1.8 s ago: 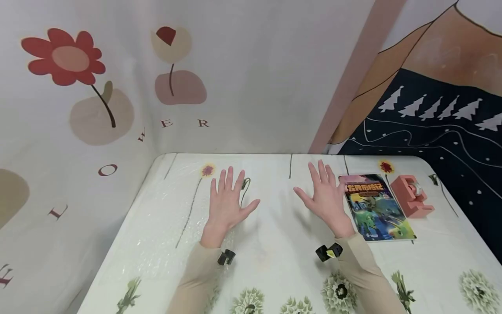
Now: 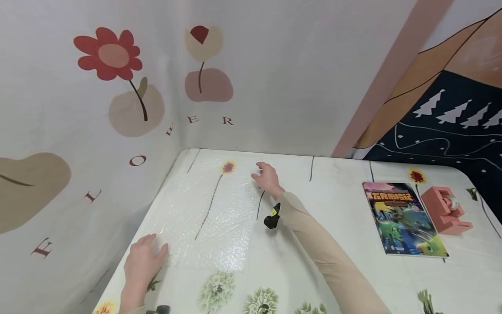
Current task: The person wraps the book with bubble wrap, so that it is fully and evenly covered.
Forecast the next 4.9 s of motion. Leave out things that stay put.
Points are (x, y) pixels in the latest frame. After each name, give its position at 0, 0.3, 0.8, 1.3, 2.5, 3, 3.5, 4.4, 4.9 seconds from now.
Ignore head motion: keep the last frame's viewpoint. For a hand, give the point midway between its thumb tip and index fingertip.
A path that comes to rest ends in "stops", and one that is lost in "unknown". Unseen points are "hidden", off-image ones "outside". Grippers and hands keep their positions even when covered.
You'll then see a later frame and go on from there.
clear bubble wrap sheet: (206, 215) (206, 215) (204, 215) (204, 214) (204, 215) (206, 216) (214, 212) (248, 205) (270, 206)
left hand: (151, 244) (138, 246) (135, 248) (135, 247) (129, 242) (131, 244) (137, 242) (166, 218) (187, 208)
right hand: (247, 169) (248, 168) (251, 168) (250, 168) (246, 167) (251, 160) (267, 158) (315, 168) (344, 175)

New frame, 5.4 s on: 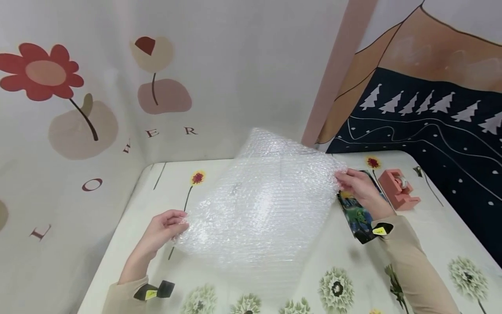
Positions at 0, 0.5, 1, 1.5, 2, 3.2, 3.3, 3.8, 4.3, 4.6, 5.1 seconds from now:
clear bubble wrap sheet: (263, 208) (273, 211) (275, 213) (277, 216) stops
left hand: (179, 221) (194, 222) (199, 225) (202, 228) (202, 229) (223, 222) (228, 221) (265, 218) (303, 217) (324, 219) (343, 223)
right hand: (330, 173) (339, 178) (335, 181) (336, 186) (335, 187) (345, 179) (346, 179) (362, 186) (378, 199) (388, 205) (398, 216)

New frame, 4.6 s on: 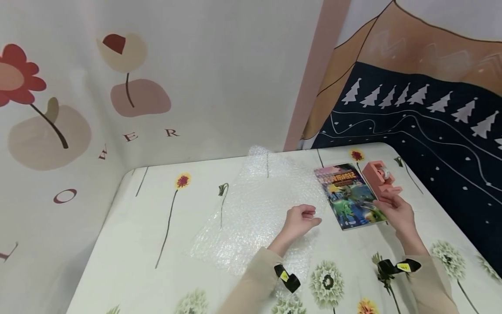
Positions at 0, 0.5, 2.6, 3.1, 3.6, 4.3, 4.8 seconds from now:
colorful cartoon book: (348, 195) (348, 195) (380, 195) (358, 189) (323, 186) (281, 200) (272, 211)
left hand: (312, 215) (331, 217) (345, 218) (324, 213) (292, 210) (251, 224) (241, 234)
right hand: (373, 197) (382, 206) unknown

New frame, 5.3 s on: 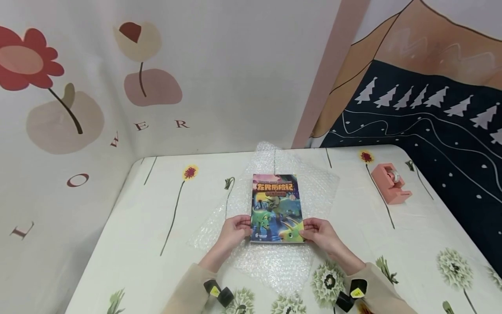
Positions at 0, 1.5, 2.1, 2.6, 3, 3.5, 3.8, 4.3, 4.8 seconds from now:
clear bubble wrap sheet: (271, 216) (271, 216) (270, 217) (271, 208) (273, 204) stops
left hand: (245, 227) (252, 211) (252, 212) (253, 211) (256, 210) stops
right hand: (294, 230) (279, 292) (281, 283) (283, 244) (278, 220) (276, 217) (276, 216) (275, 190) (271, 159)

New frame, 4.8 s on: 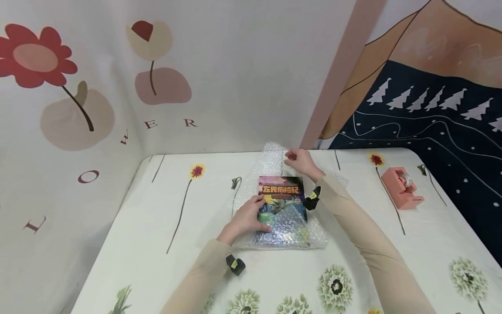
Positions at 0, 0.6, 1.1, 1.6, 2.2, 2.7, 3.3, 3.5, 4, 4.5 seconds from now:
right hand: (279, 159) (277, 152) (277, 150) (277, 159) (277, 179) (277, 190) (277, 197) (277, 196) (278, 205) (281, 209)

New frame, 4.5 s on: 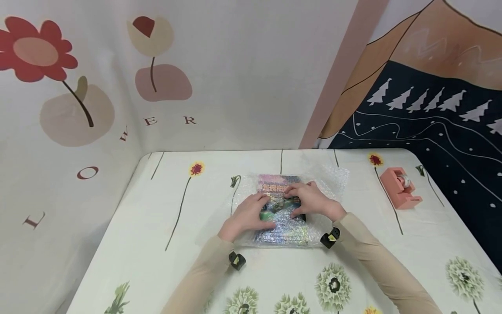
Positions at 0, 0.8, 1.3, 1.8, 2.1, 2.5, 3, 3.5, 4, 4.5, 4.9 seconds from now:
right hand: (280, 207) (289, 192) (338, 176) (325, 178) (313, 173) (294, 172) (275, 177) (269, 182) (267, 183) (268, 186) (279, 191)

